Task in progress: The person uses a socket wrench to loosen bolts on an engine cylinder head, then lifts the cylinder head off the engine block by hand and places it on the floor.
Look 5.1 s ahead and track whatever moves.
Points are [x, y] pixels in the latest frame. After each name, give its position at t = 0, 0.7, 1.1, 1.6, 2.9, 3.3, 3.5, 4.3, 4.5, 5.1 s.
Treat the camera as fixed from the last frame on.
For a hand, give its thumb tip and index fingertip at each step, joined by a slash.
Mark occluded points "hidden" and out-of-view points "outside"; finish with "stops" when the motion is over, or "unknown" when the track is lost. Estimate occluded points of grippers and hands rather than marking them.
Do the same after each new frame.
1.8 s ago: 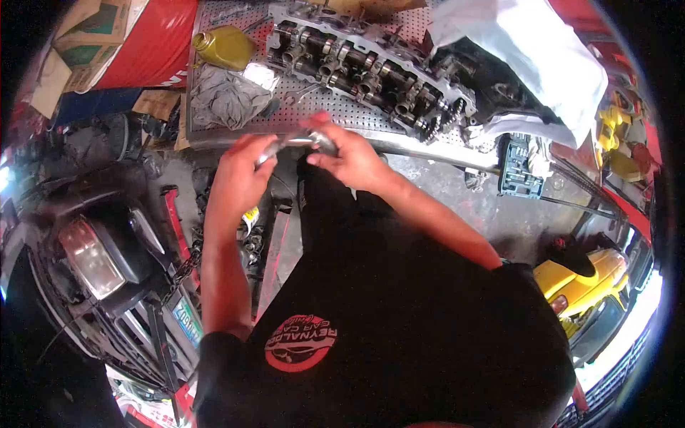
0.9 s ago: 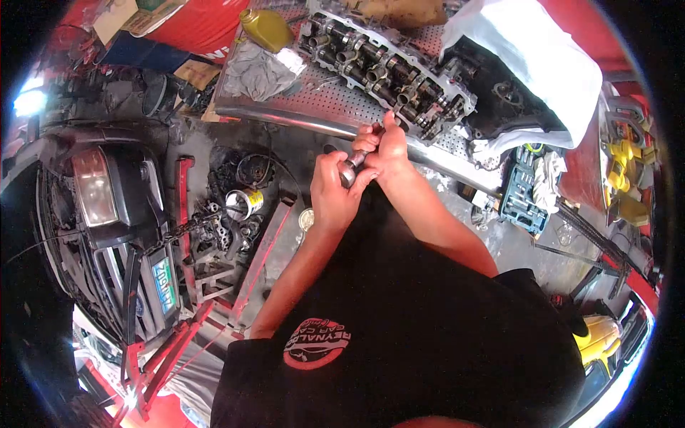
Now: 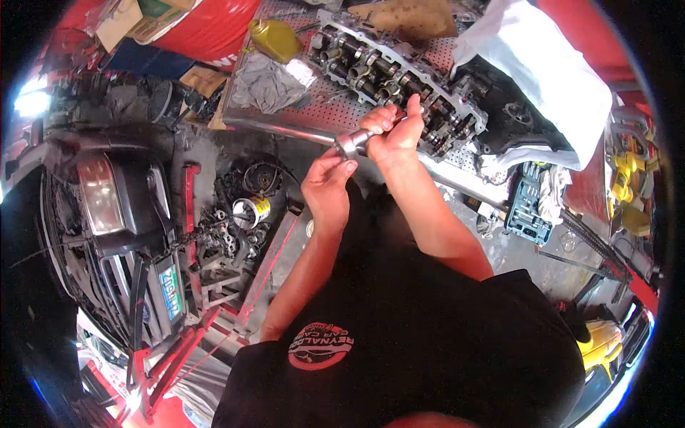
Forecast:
red-handled ratchet wrench with socket extension: [349, 146] [356, 139] [351, 128] [342, 140] [367, 150] [361, 144] [359, 145] [357, 159] [356, 155] [364, 115]
left hand: [350, 163]/[344, 161] [356, 161]/[344, 148] [356, 150]/[345, 142] [349, 151]/[343, 151] [367, 158]/[350, 147] [354, 156]/[341, 148] [365, 157]/[349, 153] [372, 161]/[365, 146] [367, 153]/[356, 138] [372, 122]/[363, 104]
right hand: [418, 97]/[397, 113] [415, 94]/[395, 108] [412, 81]/[389, 95] [388, 72]/[374, 97] [398, 91]/[397, 108] [401, 84]/[392, 101] [404, 84]/[394, 102] [381, 91]/[377, 112] [377, 92]/[376, 110] [373, 86]/[370, 90]

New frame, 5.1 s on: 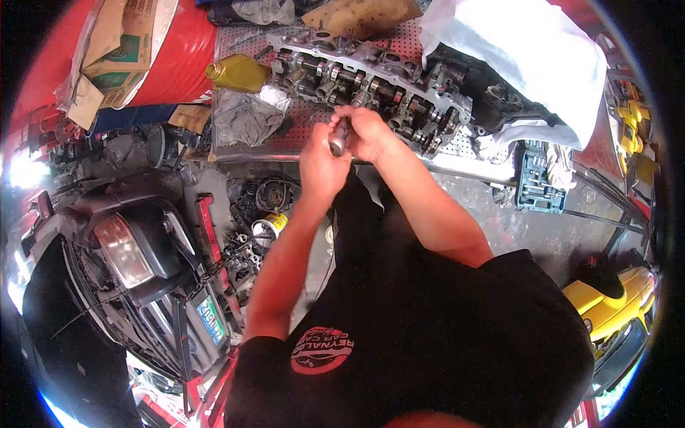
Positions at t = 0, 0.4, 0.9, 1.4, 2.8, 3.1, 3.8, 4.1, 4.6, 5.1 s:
red-handled ratchet wrench with socket extension: [337, 142] [328, 144] [328, 137] [322, 133] [318, 114] [302, 123] [308, 113] [323, 143] [333, 140] [329, 137]
left hand: [346, 148]/[332, 134] [342, 146]/[326, 133] [333, 138]/[328, 122] [340, 129]/[321, 116] [329, 63]/[319, 15] [308, 147]/[310, 134] [293, 104]/[299, 95] [336, 181]/[343, 172] [365, 180]/[374, 170] [352, 141]/[336, 133]
right hand: [340, 106]/[337, 113] [339, 99]/[336, 106] [341, 96]/[339, 102] [341, 88]/[334, 101] [319, 125]/[321, 117] [329, 116]/[321, 109] [332, 120]/[330, 112] [335, 122]/[336, 113] [336, 121]/[339, 114] [334, 113]/[335, 108]

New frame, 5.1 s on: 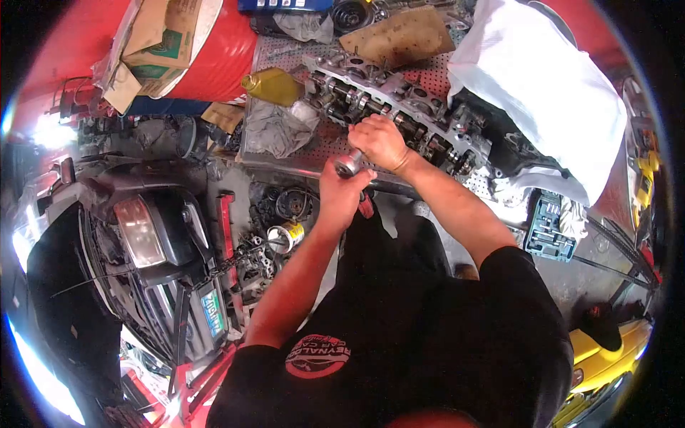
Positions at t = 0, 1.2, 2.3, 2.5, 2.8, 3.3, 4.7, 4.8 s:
red-handled ratchet wrench with socket extension: [348, 166] [343, 165] [350, 168] [346, 164] [341, 155] [354, 162] [363, 181] [358, 180]
left hand: [369, 174]/[355, 163] [362, 170]/[355, 164] [348, 161]/[343, 157] [366, 171]/[359, 166] [360, 168]/[353, 162] [354, 148]/[353, 143] [362, 170]/[359, 162] [357, 167]/[355, 160]
right hand: [356, 143]/[357, 140] [355, 152]/[358, 146] [359, 155]/[362, 151] [353, 144]/[356, 140] [372, 139]/[371, 117] [396, 201]/[409, 194] [406, 218]/[420, 214] [400, 218]/[415, 212]

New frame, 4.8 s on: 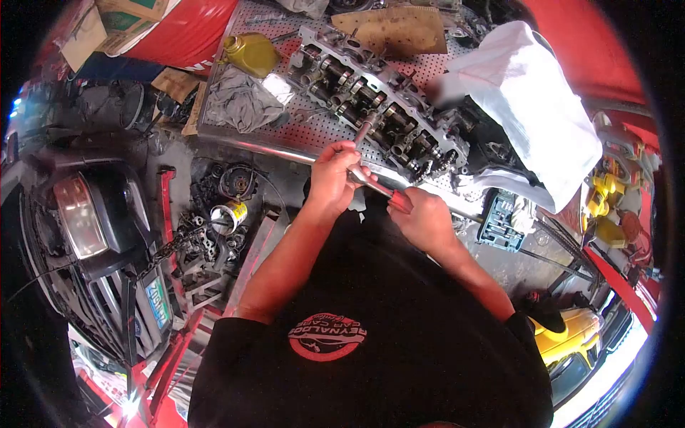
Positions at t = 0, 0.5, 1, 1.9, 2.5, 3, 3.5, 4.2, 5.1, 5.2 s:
red-handled ratchet wrench with socket extension: [354, 167] [351, 159] [355, 161] [316, 142] [301, 142] [311, 143] [301, 138] stops
left hand: [355, 153]/[353, 146] [358, 159]/[358, 147] [355, 149]/[355, 141] [318, 127]/[318, 122] [318, 112]/[322, 127] [338, 119]/[333, 125] [332, 119]/[329, 123] [327, 117]/[327, 122] [315, 109]/[325, 116] [320, 114]/[325, 120]
right hand: [394, 208]/[408, 204] [348, 204]/[358, 203] [378, 213]/[389, 214] [350, 187]/[367, 186] [289, 156]/[296, 158] [300, 156]/[300, 155] [285, 149]/[287, 149] [282, 144]/[281, 148] stops

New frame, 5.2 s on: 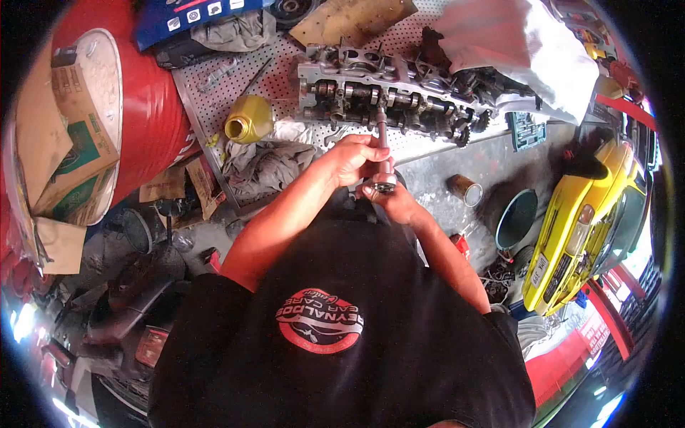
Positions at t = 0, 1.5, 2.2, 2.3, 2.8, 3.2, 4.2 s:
left hand: [387, 149]/[390, 150] [384, 148]/[392, 145] [385, 145]/[390, 147] [382, 138]/[391, 140] [386, 146]/[387, 145] [387, 143]/[392, 146] [336, 147]/[333, 142]

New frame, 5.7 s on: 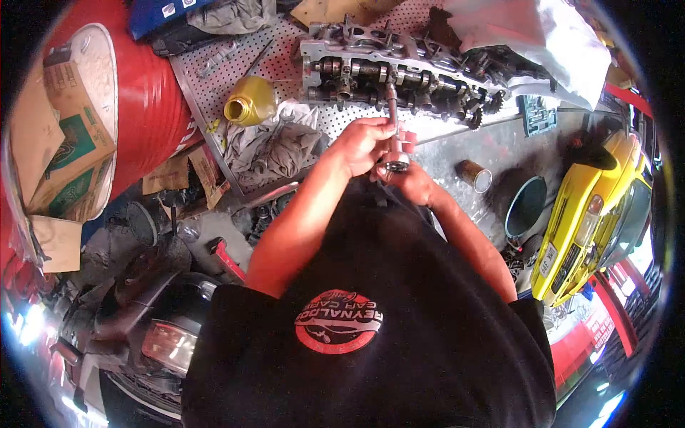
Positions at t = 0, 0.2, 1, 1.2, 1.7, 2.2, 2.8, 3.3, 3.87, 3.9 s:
red-handled ratchet wrench with socket extension: [396, 160] [396, 159] [389, 159] [415, 150] [401, 153] [400, 153] [408, 162] [409, 153] [400, 155] [400, 155]
left hand: [395, 124]/[407, 129] [400, 124]/[400, 130] [406, 134]/[391, 115] [409, 129]/[400, 119] [401, 135]/[390, 118] [397, 129]/[390, 122] [406, 134]/[397, 127] [408, 119]/[410, 118] [408, 121]/[406, 124] [407, 122]/[407, 124]
right hand: [378, 171]/[377, 173] [379, 172]/[373, 169] [383, 174]/[383, 169] [440, 160]/[441, 149] [396, 176]/[396, 165] [437, 172]/[443, 170] [444, 181]/[447, 172] [416, 173]/[411, 156] [406, 175]/[400, 157] [406, 175]/[400, 157]

